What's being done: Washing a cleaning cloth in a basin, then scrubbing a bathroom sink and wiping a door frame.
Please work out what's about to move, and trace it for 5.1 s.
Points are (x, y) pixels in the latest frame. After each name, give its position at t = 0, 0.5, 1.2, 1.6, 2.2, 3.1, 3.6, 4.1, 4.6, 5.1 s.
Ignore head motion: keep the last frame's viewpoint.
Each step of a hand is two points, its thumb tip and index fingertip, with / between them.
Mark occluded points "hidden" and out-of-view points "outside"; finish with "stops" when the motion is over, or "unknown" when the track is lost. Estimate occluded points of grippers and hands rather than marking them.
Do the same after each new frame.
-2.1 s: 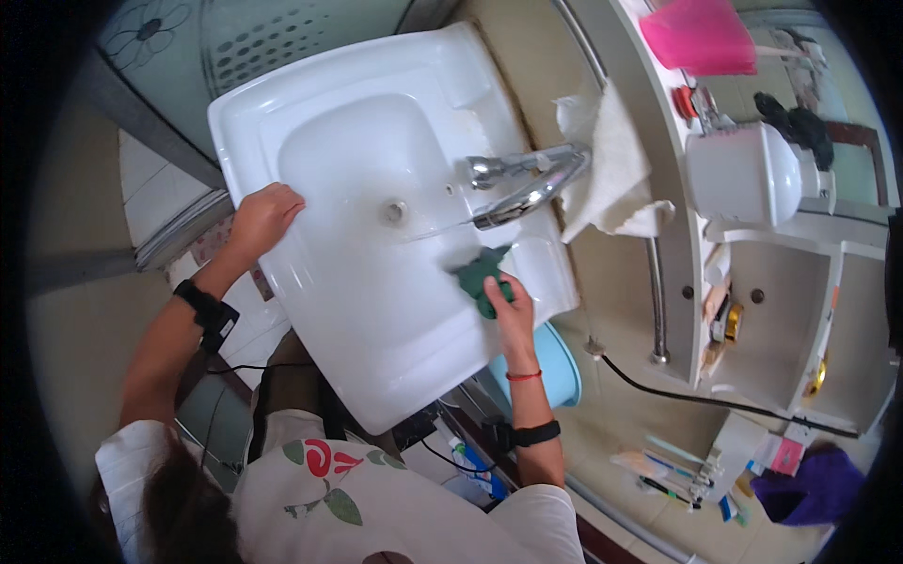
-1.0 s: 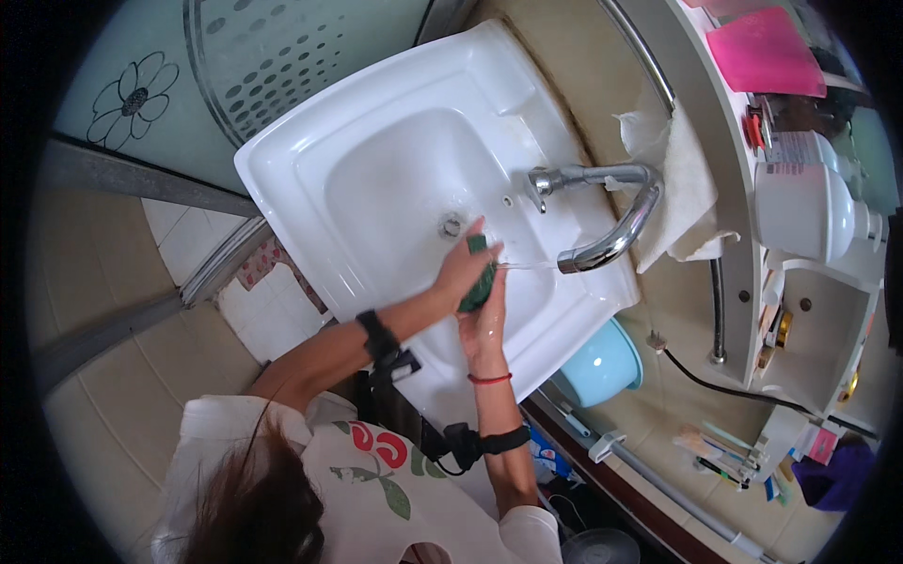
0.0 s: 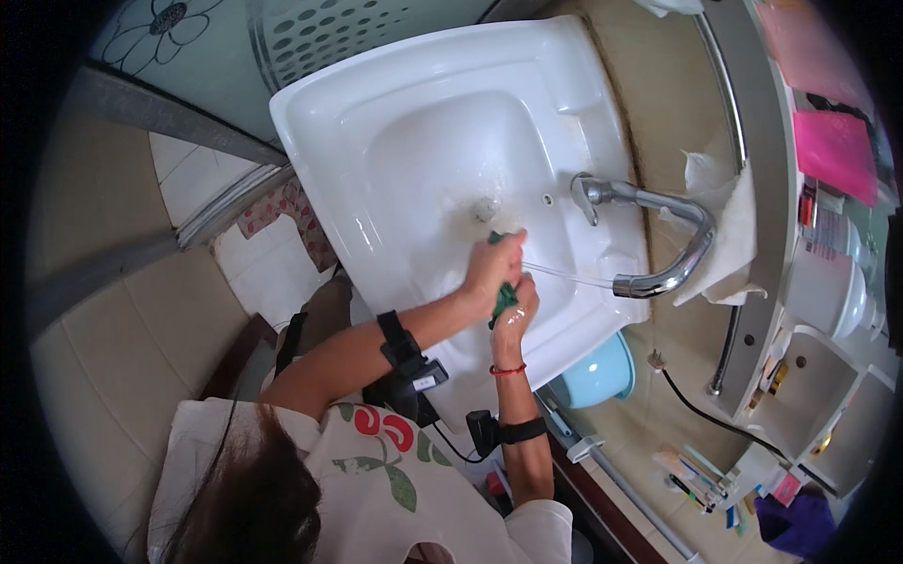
green cleaning cloth: (502, 288) (480, 254) (469, 256) (508, 280) (509, 303) (466, 252) (489, 272) (461, 311) (451, 292) (525, 329)
left hand: (509, 220)/(510, 254) (477, 208)/(498, 229) (466, 208)/(484, 222) (507, 252)/(515, 238) (516, 324)/(545, 275) (499, 181)/(493, 201) (533, 222)/(529, 228) (534, 276)/(520, 286) (530, 221)/(493, 243) (469, 258)/(477, 241)
right hand: (509, 268)/(503, 277) (495, 257)/(496, 250) (599, 205)/(583, 193) (514, 295)/(503, 253) (464, 329)/(472, 293) (468, 258)/(482, 249) (470, 279)/(515, 241) (447, 298)/(472, 284) (444, 285)/(462, 284) (547, 319)/(536, 308)

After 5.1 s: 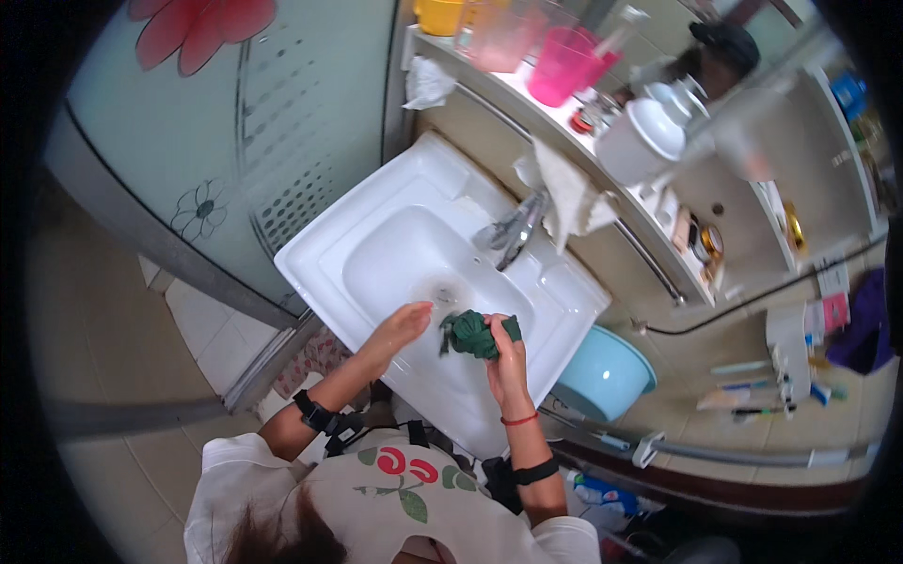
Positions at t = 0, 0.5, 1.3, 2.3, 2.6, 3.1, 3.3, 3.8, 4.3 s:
green cleaning cloth: (476, 334) (380, 247) (424, 203) (376, 334) (497, 403) (490, 362) (501, 307) (494, 326) (531, 321)
left hand: (415, 303)/(425, 298) (369, 202)/(380, 200) (432, 222)/(447, 208) (388, 393)/(406, 372) (463, 443)/(495, 427) (490, 317)/(491, 309) (514, 313)/(507, 291) (524, 329)/(521, 299) (571, 317)/(575, 296)
right hand: (484, 319)/(477, 318) (415, 344)/(423, 311) (516, 394)/(514, 389) (527, 400)/(521, 396) (544, 422)/(538, 418) (560, 431)/(555, 426) (573, 446)/(567, 442) (573, 423)/(568, 419) (582, 454)/(577, 450)

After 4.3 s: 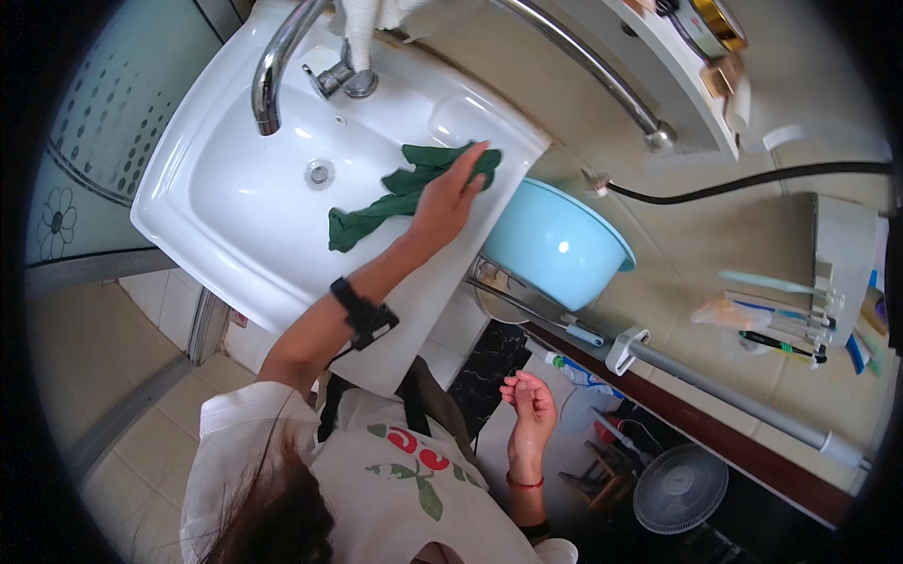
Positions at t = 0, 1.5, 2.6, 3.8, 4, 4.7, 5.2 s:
green cleaning cloth: (416, 185) (175, 180) (407, 387) hidden hidden hidden hidden
left hand: (480, 170)/(482, 138) (144, 218)/(146, 203) (382, 387)/(399, 345) (593, 438)/(606, 417) (590, 428)/(608, 409) (708, 450)/(724, 434) (692, 448)/(707, 434)
right hand: (519, 377)/(513, 368) (188, 272)/(178, 225) (423, 391)/(429, 361) unknown

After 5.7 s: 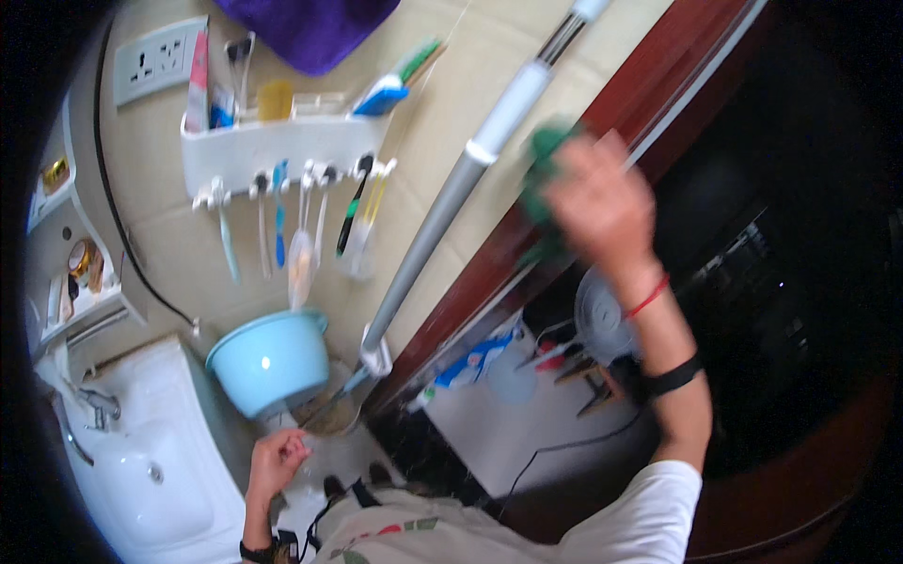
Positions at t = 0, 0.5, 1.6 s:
green cleaning cloth: (553, 183) (450, 300) (673, 260)
left hand: (306, 447)/(299, 433) (321, 466)/(318, 449) (416, 392)/(418, 360)
right hand: (561, 190)/(558, 182) (449, 314)/(446, 306) (703, 246)/(691, 223)

